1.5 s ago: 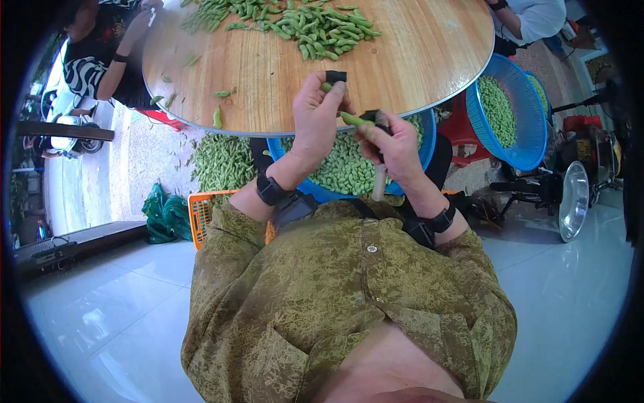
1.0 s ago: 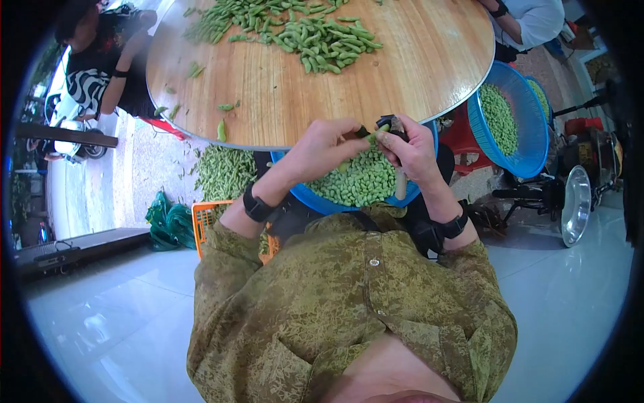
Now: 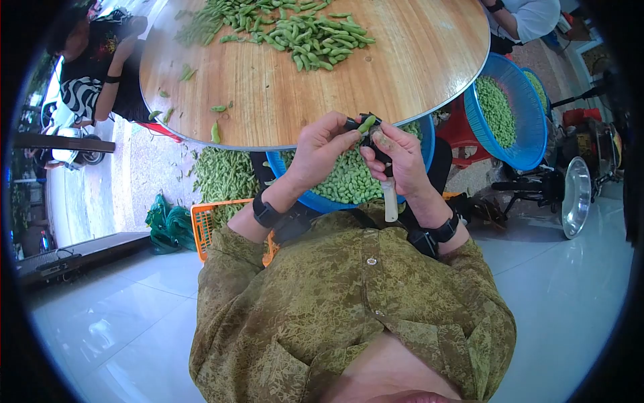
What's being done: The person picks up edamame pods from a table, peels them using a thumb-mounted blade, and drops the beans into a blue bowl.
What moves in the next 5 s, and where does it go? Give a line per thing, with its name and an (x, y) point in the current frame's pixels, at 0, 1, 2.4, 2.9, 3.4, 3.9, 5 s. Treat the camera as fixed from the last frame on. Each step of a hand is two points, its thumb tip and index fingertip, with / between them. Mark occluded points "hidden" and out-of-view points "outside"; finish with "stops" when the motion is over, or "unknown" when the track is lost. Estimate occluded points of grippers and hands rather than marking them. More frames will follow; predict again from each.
small knife with black handle: (388, 179) (389, 178) (374, 166) (383, 161) (381, 173) (382, 170) (394, 183)
green edamame pod: hidden hidden hidden (302, 73) (326, 82) (366, 113) (372, 127)
left hand: (355, 134)/(355, 130) (357, 131)/(361, 139) (271, 71)/(275, 66) (289, 67)/(286, 62) (318, 81)/(316, 79) (366, 122)/(362, 122) (367, 140)/(359, 142)
right hand: (380, 133)/(360, 124) (377, 135)/(367, 130) (363, 168)/(375, 162) (366, 156)/(373, 157) (364, 132)/(350, 129) (380, 121)/(364, 115) (387, 130)/(366, 126)

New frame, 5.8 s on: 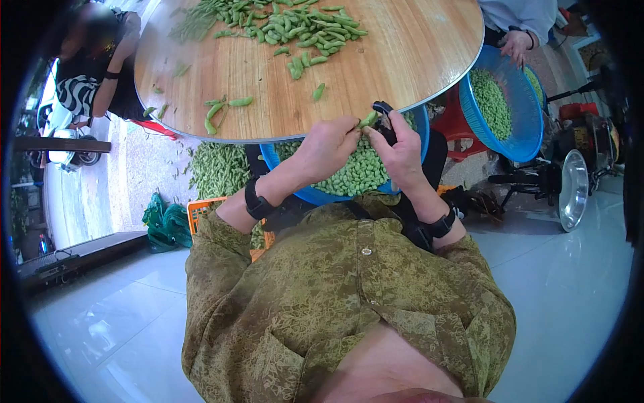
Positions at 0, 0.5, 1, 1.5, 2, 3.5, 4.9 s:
small knife with black handle: (389, 146) (382, 149) (374, 159) (381, 154) (388, 163) (387, 148) (381, 162)
green edamame pod: (368, 120) (367, 134) (361, 152) hidden hidden hidden hidden
green edamame pod: (319, 92) (319, 92) (319, 92) (319, 92) (323, 97) (365, 132) hidden
left hand: (357, 132)/(354, 134) (361, 149)/(353, 149) (355, 160)/(358, 157) (295, 127)/(296, 117) (315, 102)/(322, 91) (360, 133)/(360, 136) (281, 75)/(281, 74)
right hand: (369, 128)/(375, 112) (371, 144)/(375, 132) (369, 157)/(374, 153) (363, 156)/(372, 149) (363, 154)/(363, 147) (364, 147)/(365, 125) (362, 140)/(353, 128)

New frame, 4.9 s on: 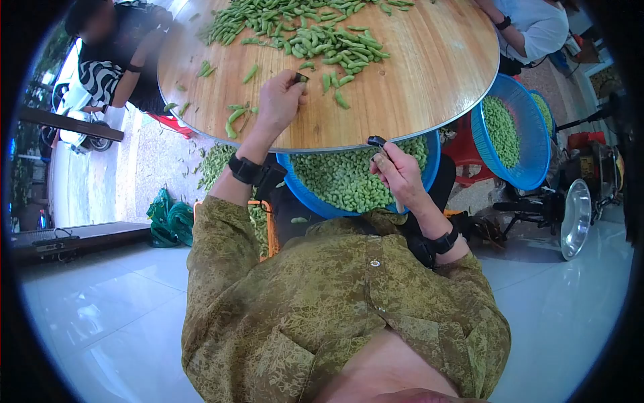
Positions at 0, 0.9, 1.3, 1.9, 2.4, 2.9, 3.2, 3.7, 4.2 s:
small knife with black handle: (393, 181) (391, 185) (385, 183) (389, 188) (397, 196) (389, 191) (392, 181) (386, 163) (387, 173)
green edamame pod: (341, 100) (324, 98) (365, 127) (368, 137) (377, 146) (372, 134) (374, 137) (359, 155) hidden
left hand: (306, 88)/(305, 88) (320, 104)/(316, 97) (357, 134)/(358, 136) (358, 143)/(353, 139) (366, 143)/(371, 147) (365, 143)/(359, 137) (366, 142)/(367, 141) (347, 158)/(348, 152) (326, 85)/(319, 80)
right hand: (378, 159)/(370, 147) (384, 146)/(370, 142) (382, 140)/(368, 123) (382, 144)/(362, 137) (393, 149)/(371, 149) (386, 142)/(368, 135) (374, 152)/(370, 138) (377, 158)/(381, 150) (368, 172)/(377, 167)

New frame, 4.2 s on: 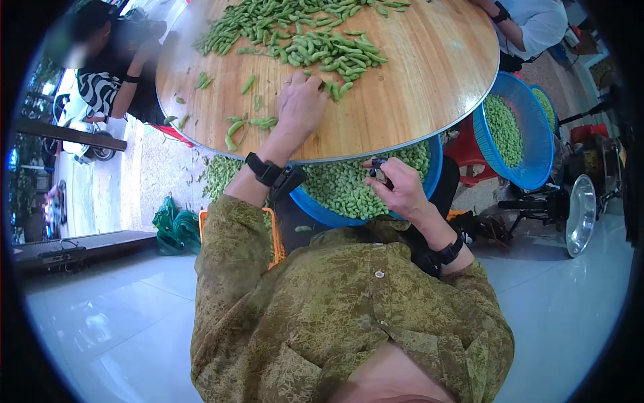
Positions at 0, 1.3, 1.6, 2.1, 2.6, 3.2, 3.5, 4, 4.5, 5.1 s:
small knife with black handle: (387, 181) (386, 197) (388, 189) (392, 178) (401, 193) (387, 191) (387, 192) (396, 197) (394, 196) (398, 173)
green edamame pod: (326, 89) (368, 143) (371, 155) hidden hidden hidden hidden hidden hidden hidden
green edamame pod: hidden (339, 98) (339, 98) (339, 98) (333, 96) (367, 138) (368, 139) (373, 149) (377, 143) (376, 150)
left hand: (324, 94)/(317, 88) (359, 145)/(363, 146) (362, 147)/(361, 147) (303, 121)/(300, 116) (328, 100)/(321, 94) (356, 143)/(362, 146) (356, 145)/(358, 146) (362, 148)/(368, 149) (369, 151)/(367, 140) (368, 152)/(369, 153)
right hand: (368, 181)/(378, 176) (374, 155)/(365, 141) (373, 166)/(373, 146) (375, 176)/(385, 176) (382, 169)/(380, 168) (376, 150)/(364, 150) (376, 152)/(362, 138) (386, 157)/(369, 151) (389, 150)/(376, 147) (380, 157)/(381, 144)

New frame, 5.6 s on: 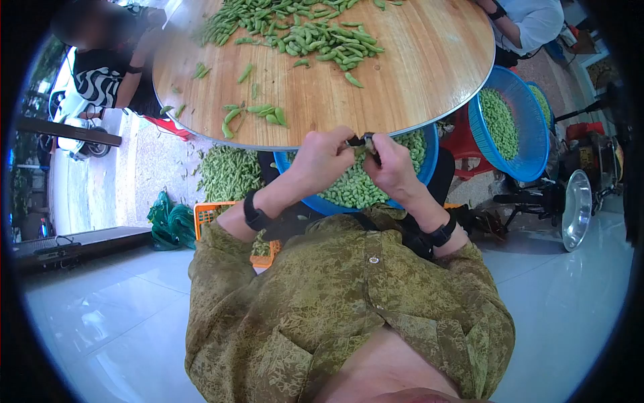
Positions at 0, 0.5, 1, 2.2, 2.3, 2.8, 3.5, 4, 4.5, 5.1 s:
small knife with black handle: (376, 158) (382, 170) (401, 175) (394, 184) (395, 183) (385, 182) (390, 151) (385, 160) (382, 167) (380, 164)
green edamame pod: (353, 80) (353, 80) (351, 87) (380, 134) (381, 132) (372, 126) (379, 138) hidden hidden hidden
left hand: (351, 151)/(350, 143) (313, 95)/(310, 87) (344, 87)/(341, 78) (363, 135)/(360, 124) (364, 135)/(363, 127) (363, 136)/(362, 128) (368, 146)/(366, 138) (278, 106)/(281, 100) (281, 67)/(284, 62) (302, 68)/(299, 61)
right hand: (369, 156)/(369, 142) (369, 168)/(378, 163) (384, 158)/(389, 161) (387, 144)/(368, 133) (388, 141)/(371, 130) (379, 138)/(367, 133) (377, 145)/(381, 131) (373, 158)/(383, 156) (370, 167)/(376, 163) (366, 164)/(369, 158)

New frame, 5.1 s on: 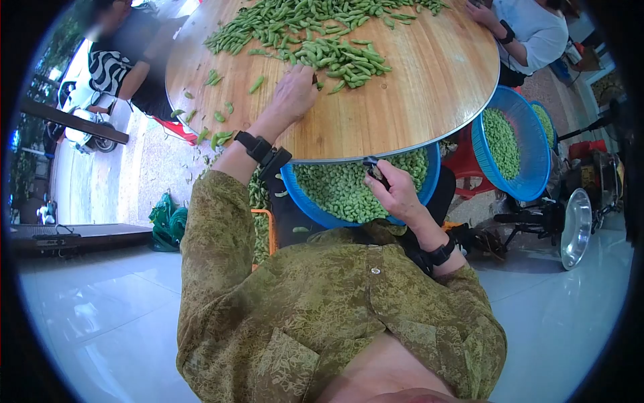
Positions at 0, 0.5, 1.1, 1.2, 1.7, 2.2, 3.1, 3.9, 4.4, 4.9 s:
small knife with black handle: (382, 180) (379, 195) (382, 199) (383, 200) (386, 198) (394, 182) (393, 182) (399, 196) (391, 194) (392, 196)
green edamame pod: (318, 85) (364, 136) (368, 149) (367, 150) (371, 152) (381, 162) hidden hidden hidden hidden
green edamame pod: hidden hidden hidden hidden hidden hidden hidden (335, 77) (381, 138) (385, 144)
green edamame pod: (337, 88) (337, 88) (337, 88) (337, 88) (337, 88) (337, 88) (323, 90) hidden hidden hidden
left hand: (312, 83)/(309, 75) (359, 141)/(355, 134) (360, 155)/(351, 134) (360, 157)/(351, 135) (362, 155)/(361, 136) (370, 161)/(371, 145) (324, 99)/(324, 91) (337, 85)/(334, 75) (370, 143)/(372, 145) (369, 145)/(373, 144)
right hand: (369, 180)/(372, 174) (376, 153)/(363, 143) (375, 159)/(361, 158) (376, 160)/(363, 158) (376, 164)/(365, 150) (378, 172)/(375, 155) (377, 185)/(389, 183) (388, 166)/(380, 164) (392, 149)/(375, 136) (391, 153)/(376, 141)

